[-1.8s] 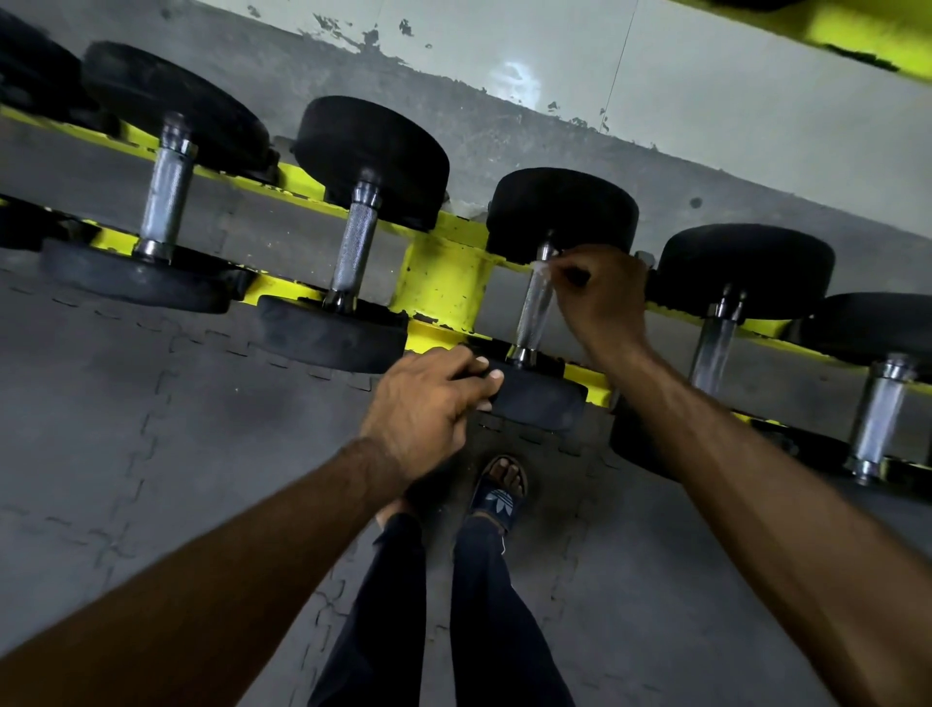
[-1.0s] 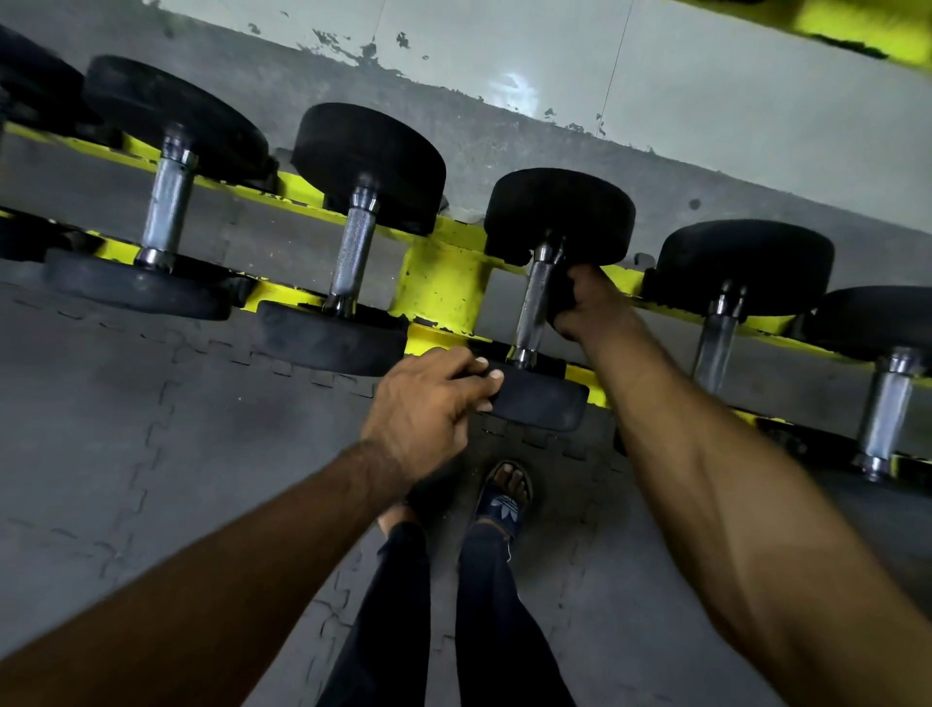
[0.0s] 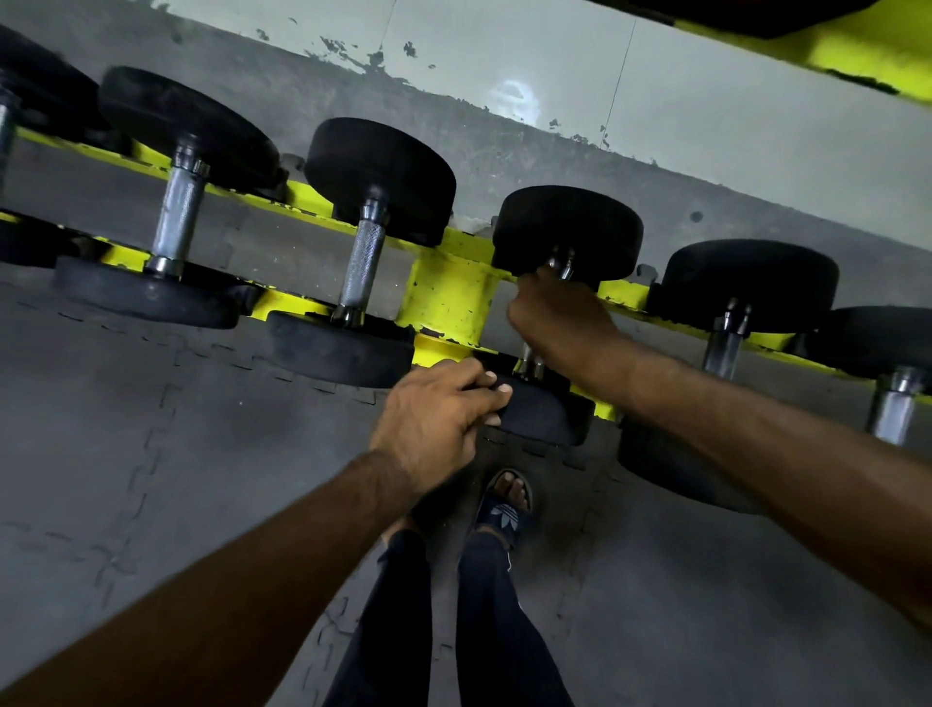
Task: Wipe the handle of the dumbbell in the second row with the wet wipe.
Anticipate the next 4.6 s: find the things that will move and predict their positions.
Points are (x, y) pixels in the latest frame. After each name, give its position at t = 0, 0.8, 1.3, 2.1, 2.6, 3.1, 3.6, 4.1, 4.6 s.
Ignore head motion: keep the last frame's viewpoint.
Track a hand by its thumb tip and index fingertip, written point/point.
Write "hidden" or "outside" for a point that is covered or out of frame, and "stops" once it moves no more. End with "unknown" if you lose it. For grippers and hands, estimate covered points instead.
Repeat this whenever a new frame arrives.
white wet wipe: hidden (520, 311) (555, 309) (566, 285) (561, 312) (557, 336) (520, 329) hidden hidden
right hand: (541, 309)/(533, 297) (531, 309)/(536, 308) (567, 312)/(553, 297) (563, 283)/(563, 275) (563, 320)/(561, 299) (561, 351)/(562, 336) (533, 348)/(524, 347) (530, 323)/(520, 319) (531, 303)/(528, 311)

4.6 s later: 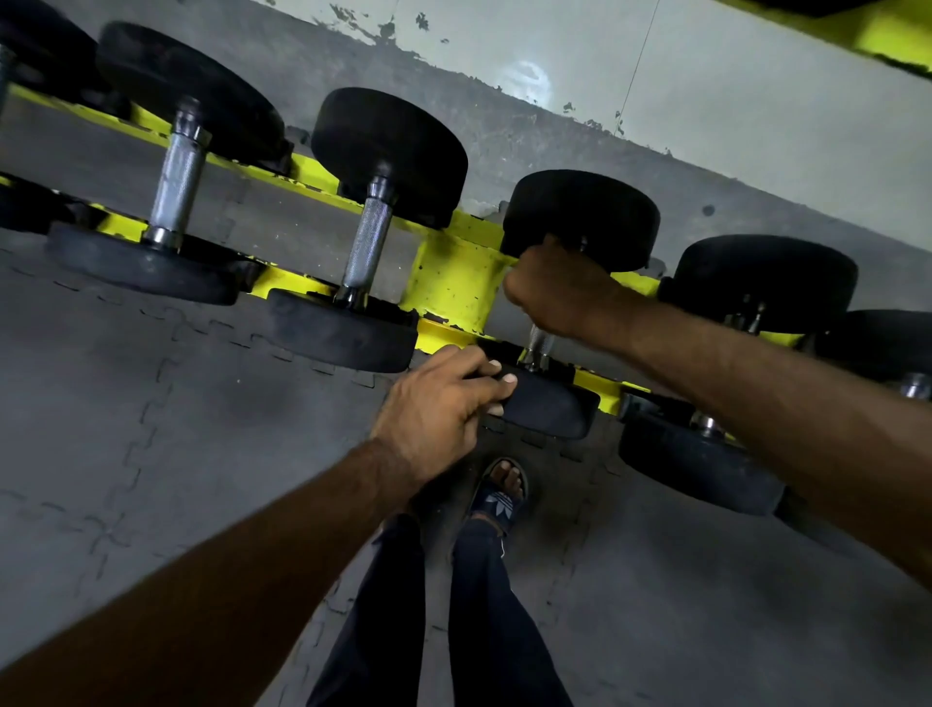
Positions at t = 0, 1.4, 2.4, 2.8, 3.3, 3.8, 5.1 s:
white wet wipe: hidden hidden (576, 263) (551, 253) (538, 284) (581, 277) (555, 364)
right hand: (539, 291)/(536, 300) (538, 313)/(538, 313) (582, 264)/(586, 260) (571, 293)/(565, 260) (555, 297)/(552, 301) (573, 289)/(579, 281) (553, 371)/(555, 361)

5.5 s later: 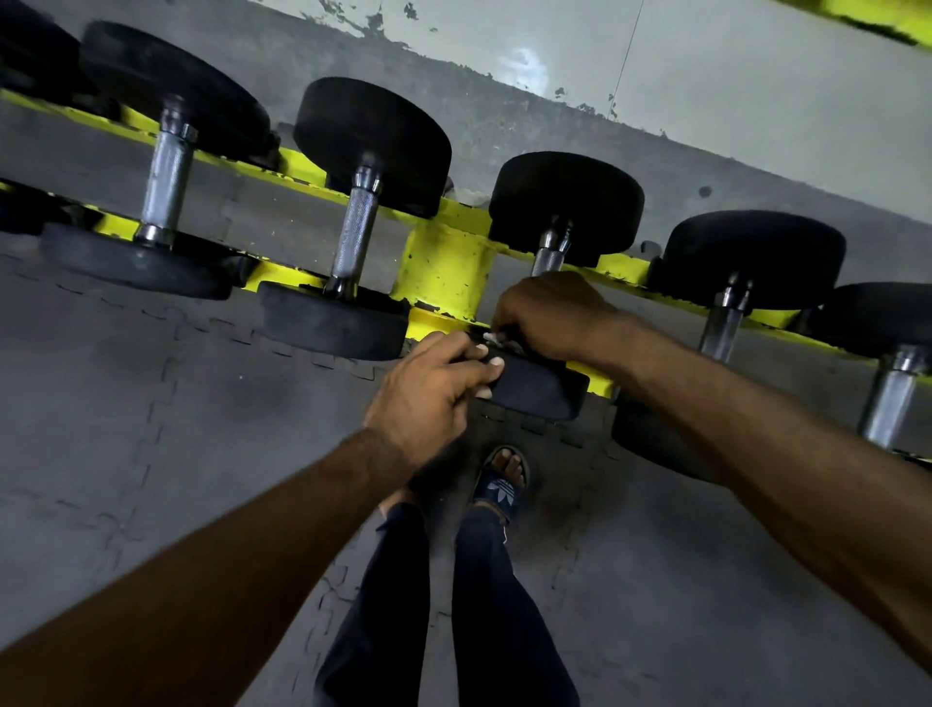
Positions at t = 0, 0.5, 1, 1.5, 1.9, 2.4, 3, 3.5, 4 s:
white wet wipe: (494, 338) (597, 330) hidden hidden hidden hidden hidden hidden outside
left hand: (476, 381)/(493, 367) (533, 388)/(523, 347) unknown
right hand: (511, 324)/(506, 321) (611, 320)/(604, 317) unknown

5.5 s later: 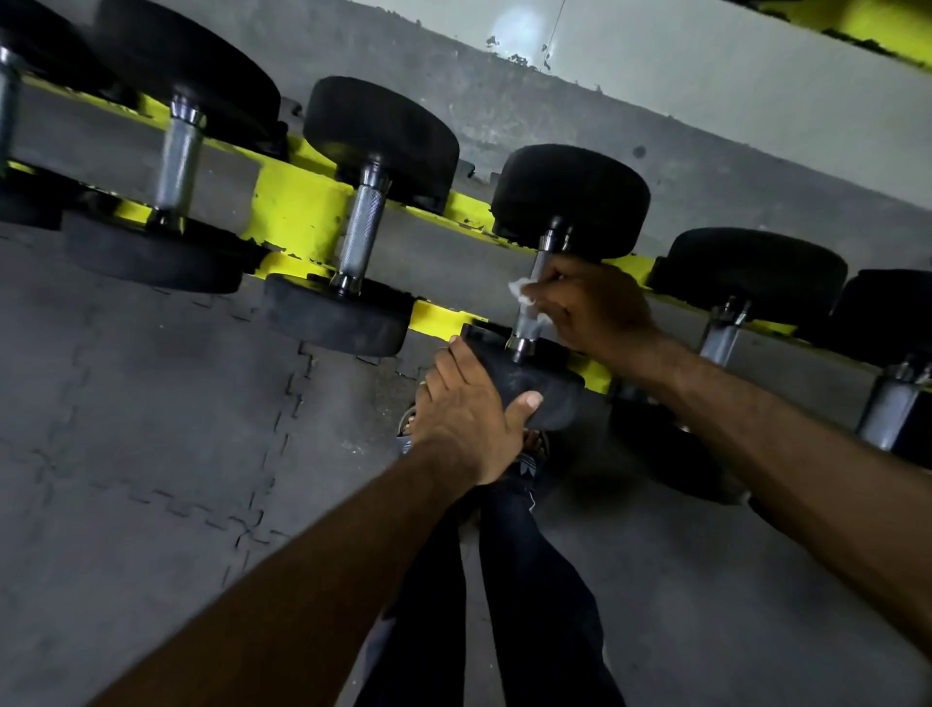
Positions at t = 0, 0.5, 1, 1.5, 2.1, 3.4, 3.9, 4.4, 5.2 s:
white wet wipe: (521, 293) (512, 320) (502, 346) (509, 328) (555, 284) (520, 280) (517, 301) (514, 322) (538, 307)
left hand: (533, 392)/(451, 334) (529, 391)/(450, 333) (530, 390)/(449, 336) (528, 392)/(449, 335) (530, 394)/(451, 336) (528, 394)/(453, 331) (509, 413)/(503, 362) stops
right hand: (521, 294)/(532, 300) (500, 344)/(509, 342) (522, 340)/(510, 340) (531, 348)/(519, 334) (556, 290)/(553, 278) (527, 283)/(536, 288) (503, 322)/(511, 323) (529, 328)/(525, 326) (554, 324)/(557, 306)

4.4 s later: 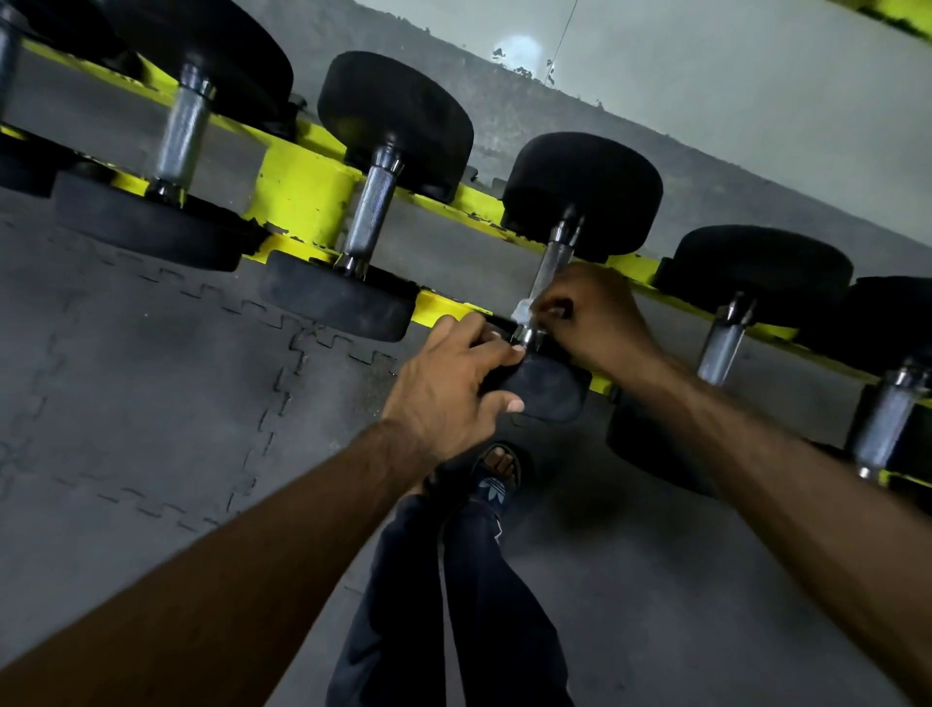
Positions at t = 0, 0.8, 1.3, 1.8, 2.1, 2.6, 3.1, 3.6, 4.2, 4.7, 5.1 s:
white wet wipe: (523, 312) (547, 297) (563, 287) (543, 299) (537, 275) (526, 295) (516, 314) (537, 310) (562, 305) (556, 279) (560, 244)
right hand: (538, 318)/(534, 316) (562, 317)/(565, 299) (563, 296)/(572, 278) (555, 305)/(546, 289) (543, 275)/(551, 285) (526, 281)/(520, 279) (527, 317)/(542, 318) (555, 320)/(545, 299) (566, 310)/(568, 299) (557, 289)/(561, 276) (573, 261)/(559, 261)

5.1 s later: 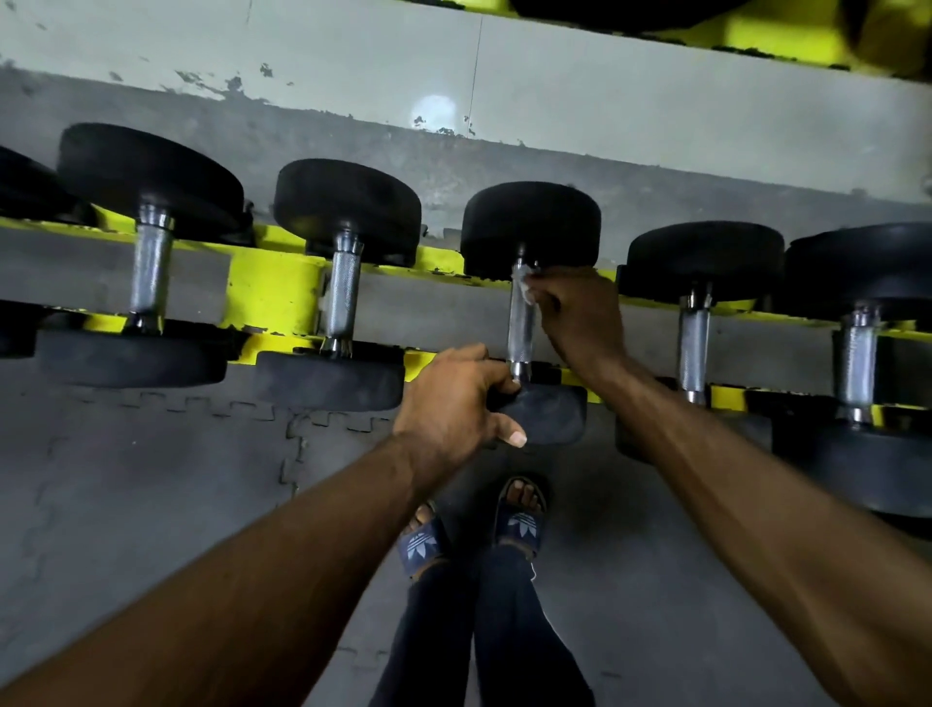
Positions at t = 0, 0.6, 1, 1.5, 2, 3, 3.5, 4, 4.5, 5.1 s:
white wet wipe: (524, 280) (534, 271) (545, 274) (520, 311) (494, 349) (545, 290) (540, 315) hidden hidden (543, 298)
left hand: (533, 441)/(512, 388) (530, 426)/(515, 386) (530, 419)/(515, 386) (524, 423)/(510, 391) (521, 424)/(514, 389) (522, 424)/(511, 391) (521, 421)/(512, 389) (511, 426)/(511, 386) stops
right hand: (540, 292)/(528, 295) (542, 275)/(534, 281) (540, 284)/(536, 280) (516, 337)/(514, 335) (507, 352)/(514, 359) (542, 287)/(540, 278) (537, 313)/(545, 298) (512, 291)/(503, 289) (500, 320)/(491, 319) (537, 300)/(540, 297)

